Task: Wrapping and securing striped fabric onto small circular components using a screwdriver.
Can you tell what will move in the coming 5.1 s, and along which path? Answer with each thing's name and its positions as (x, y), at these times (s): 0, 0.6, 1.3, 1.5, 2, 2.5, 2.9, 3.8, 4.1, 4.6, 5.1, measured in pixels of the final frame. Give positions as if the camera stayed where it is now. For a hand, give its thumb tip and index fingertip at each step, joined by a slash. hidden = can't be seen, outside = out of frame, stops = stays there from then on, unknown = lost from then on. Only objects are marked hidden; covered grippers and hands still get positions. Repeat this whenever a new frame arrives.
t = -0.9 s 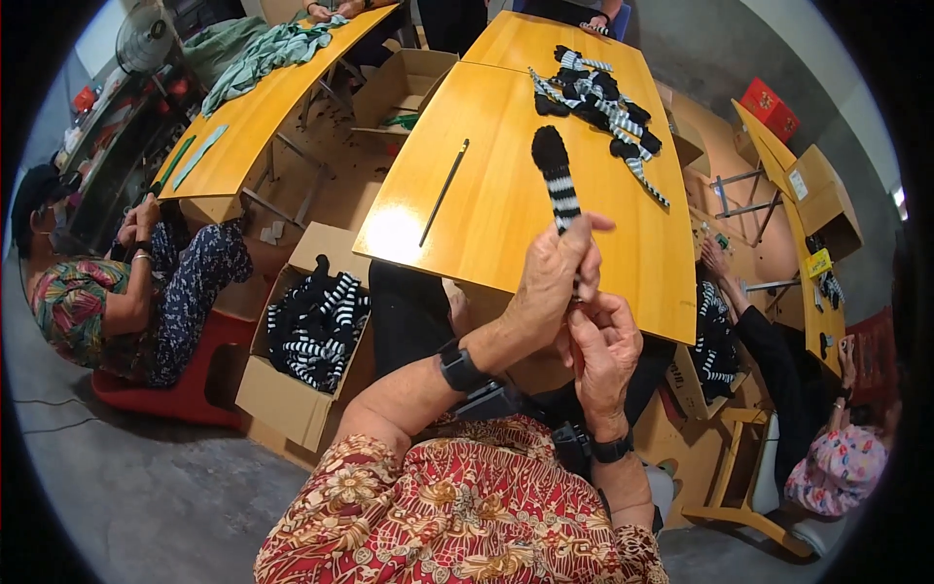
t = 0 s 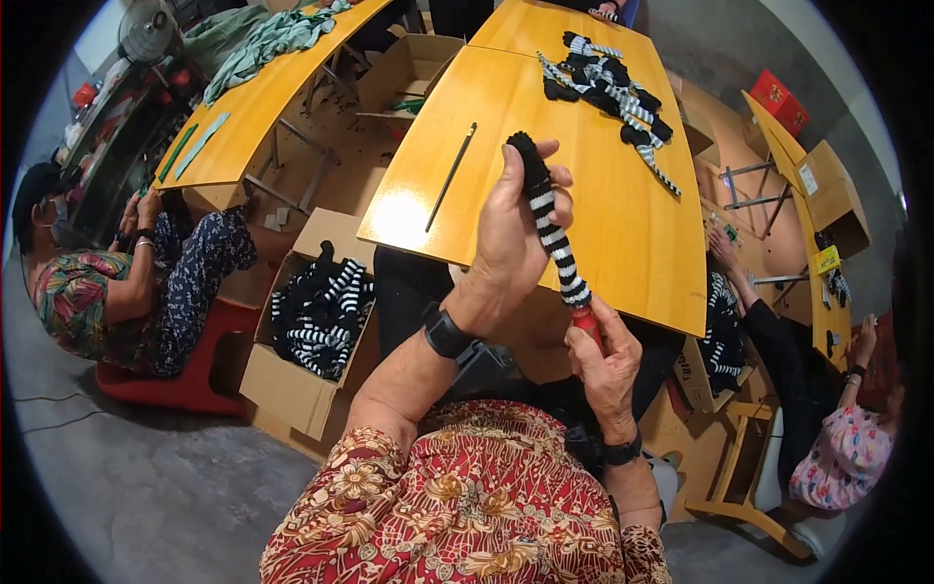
black and white striped knit fabric piece: (550, 222) (559, 220) (557, 212) (559, 209) (552, 220) (560, 215) (563, 205) (553, 207) (570, 214) (558, 230) (569, 253)
red-handled screwdriver: (584, 318) (594, 322) (571, 304) (569, 300) (589, 315) (589, 309) (592, 304) (592, 305) (586, 305) (603, 328) (604, 353)
left hand: (516, 147)/(554, 148) (578, 179)/(601, 173) (529, 147)/(557, 150) (538, 159)/(563, 162) (520, 155)/(530, 156) (527, 153)/(536, 157) (537, 163)/(547, 164) (530, 154)/(544, 160) (548, 172)/(560, 180) (528, 187)/(528, 127) (531, 200)/(543, 169)
right hand: (574, 334)/(584, 298) (586, 340)/(596, 304) (568, 323)/(581, 285) (566, 314)/(579, 279) (585, 336)/(594, 298) (583, 328)/(591, 293) (587, 322)/(596, 286) (589, 323)/(598, 289) (579, 322)/(589, 288) (620, 332)/(604, 305) (627, 353)/(603, 331)

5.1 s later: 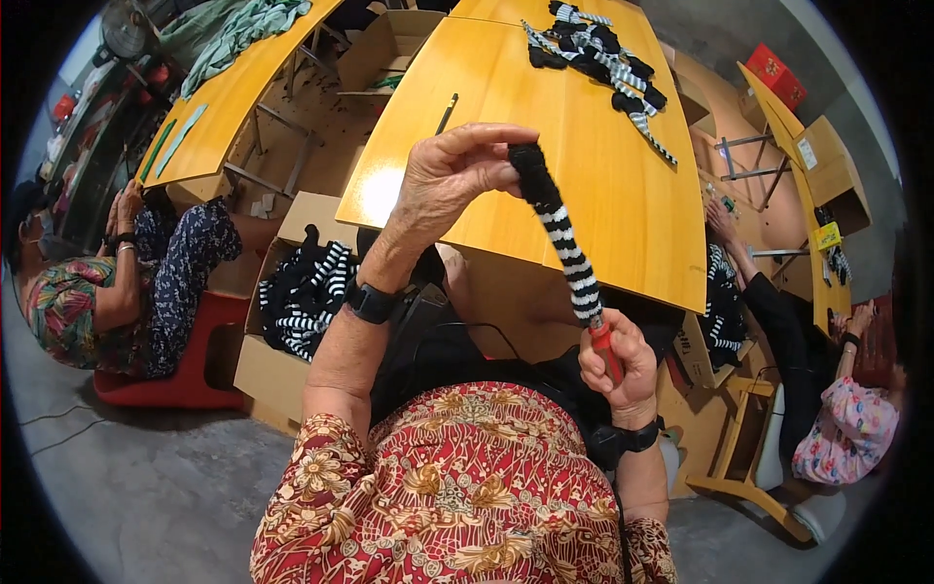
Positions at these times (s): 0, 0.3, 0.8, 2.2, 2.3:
black and white striped knit fabric piece: (558, 226) (547, 235) (556, 226) (565, 206) (567, 207)
red-handled screwdriver: (600, 333) (593, 337) (597, 334) (599, 314) (599, 313)
left hand: (513, 170)/(525, 136) (511, 157)/(522, 148) (513, 160)/(512, 143) (529, 158)/(497, 91) (530, 158)/(498, 91)
right hand: (624, 332)/(598, 309) (607, 346)/(592, 310) (605, 348)/(600, 308) (610, 326)/(598, 295) (610, 328)/(599, 295)

